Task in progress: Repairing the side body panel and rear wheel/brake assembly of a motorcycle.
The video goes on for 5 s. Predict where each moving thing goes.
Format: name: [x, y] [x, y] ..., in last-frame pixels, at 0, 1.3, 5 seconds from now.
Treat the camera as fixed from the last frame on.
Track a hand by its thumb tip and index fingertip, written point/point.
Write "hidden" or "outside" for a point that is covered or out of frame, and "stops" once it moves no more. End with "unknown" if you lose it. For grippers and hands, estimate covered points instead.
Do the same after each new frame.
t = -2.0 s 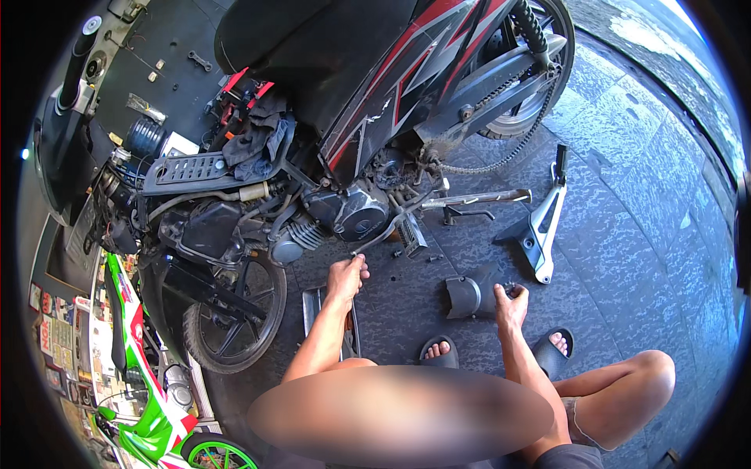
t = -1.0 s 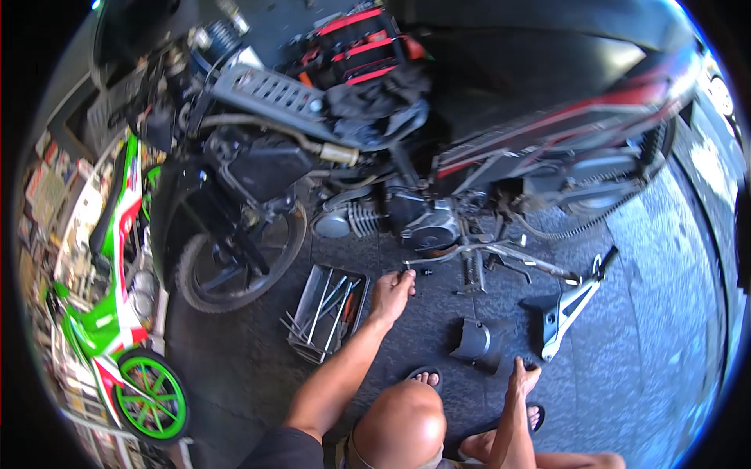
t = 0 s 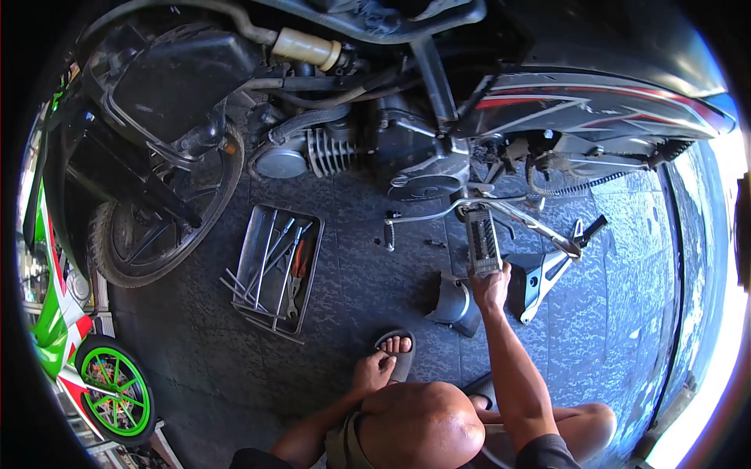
left hand: [395, 357]/[389, 359] [570, 451]/[556, 444] [510, 467]/[530, 435]
right hand: [473, 270]/[493, 262] [372, 330]/[374, 327] unknown

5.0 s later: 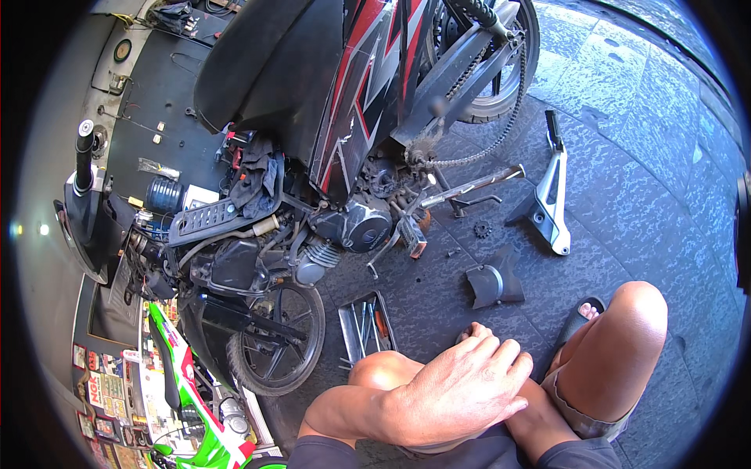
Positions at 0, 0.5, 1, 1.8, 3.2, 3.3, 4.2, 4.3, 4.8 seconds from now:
left hand: [518, 397]/[515, 353] [515, 396]/[512, 349] [503, 397]/[493, 370] [495, 411]/[489, 385] [490, 421]/[482, 397] stops

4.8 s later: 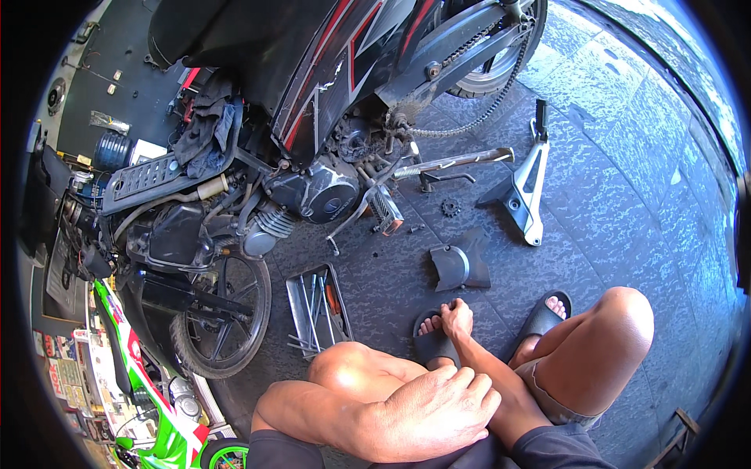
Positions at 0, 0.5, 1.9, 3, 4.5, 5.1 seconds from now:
left hand: [479, 425]/[472, 402] [483, 431]/[476, 410] [483, 433]/[477, 408] [477, 432]/[469, 406] [436, 377]/[447, 355] [501, 402]/[512, 379]
right hand: [444, 304]/[450, 308] [444, 305]/[449, 308] [443, 304]/[448, 307] [438, 288]/[458, 269] [513, 207]/[539, 195] [609, 100]/[604, 72]

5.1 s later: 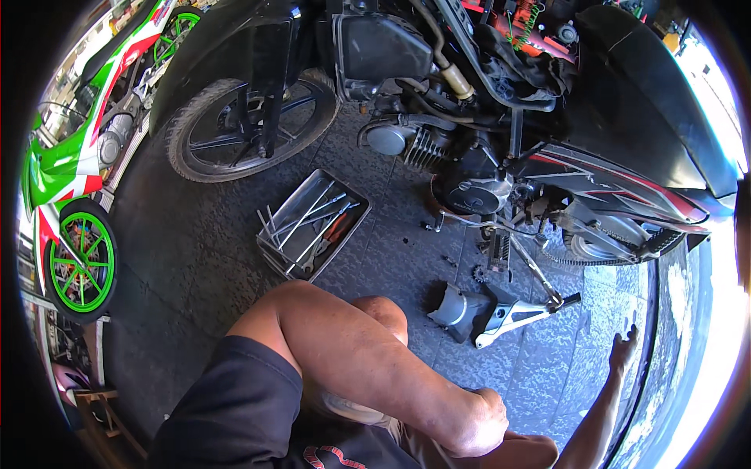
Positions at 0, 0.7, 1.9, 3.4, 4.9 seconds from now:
metal tray of hand tools: [313, 225] [313, 225] [327, 232] [342, 245] [602, 323]
left hand: [456, 438]/[470, 428] [465, 267]/[459, 268] [334, 218]/[329, 217] [275, 229]/[268, 230] [570, 348]/[570, 347]
right hand: [618, 339]/[633, 327] [579, 375]/[586, 368] [571, 369]/[579, 363] [387, 267]/[398, 272] [551, 379]/[548, 377]

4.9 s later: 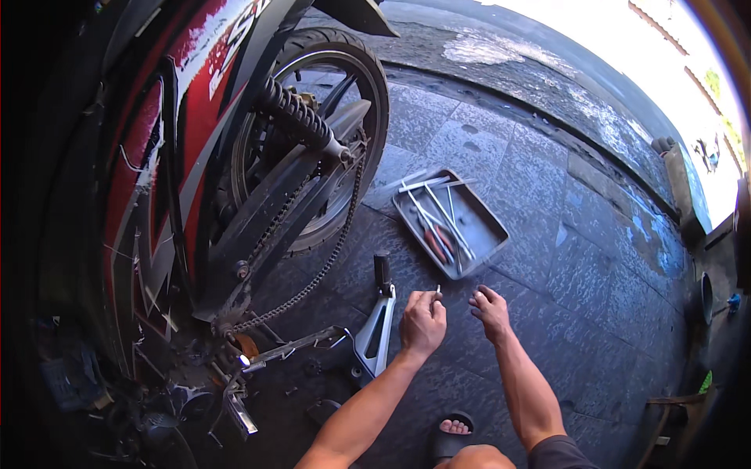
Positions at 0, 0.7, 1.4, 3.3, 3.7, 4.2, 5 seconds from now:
white cigarette stub: [438, 290] [476, 268] hidden hidden hidden hidden hidden
left hand: [435, 299]/[436, 293] [476, 268]/[465, 285] [357, 360]/[332, 370] [532, 130]/[533, 131] [498, 92]/[507, 88] [452, 148]/[461, 160] [388, 142]/[387, 148]
right hand: [481, 301]/[478, 299] outside outside [386, 12]/[399, 15] [372, 78]/[373, 74] [391, 132]/[393, 133] [370, 134]/[373, 141]

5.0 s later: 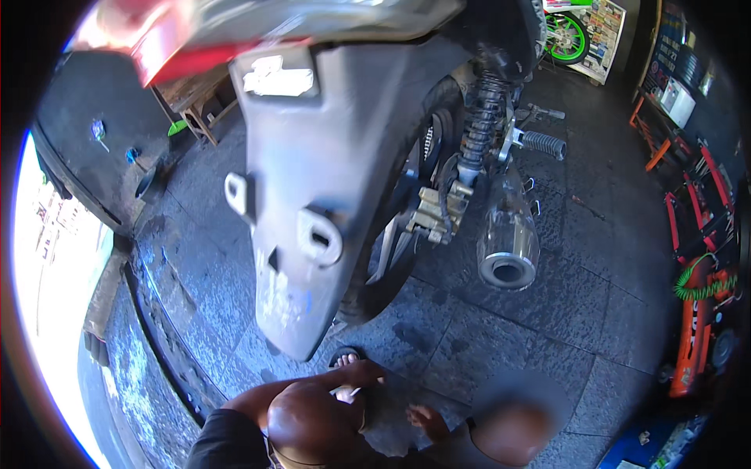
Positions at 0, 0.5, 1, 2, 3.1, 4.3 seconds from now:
L-shaped hex key: hidden [426, 402] [436, 409] [430, 382] [464, 288] [445, 285]
left hand: [378, 381]/[382, 378] [429, 380]/[430, 388] [403, 377]/[409, 383] [384, 381]/[398, 362] [384, 309]/[340, 296] [378, 311]/[346, 297]
right hand: [410, 414]/[407, 411] [433, 416]/[432, 403] [466, 442]/[462, 435] [471, 354]/[461, 358] [473, 257]/[462, 263] [459, 255]/[451, 256]

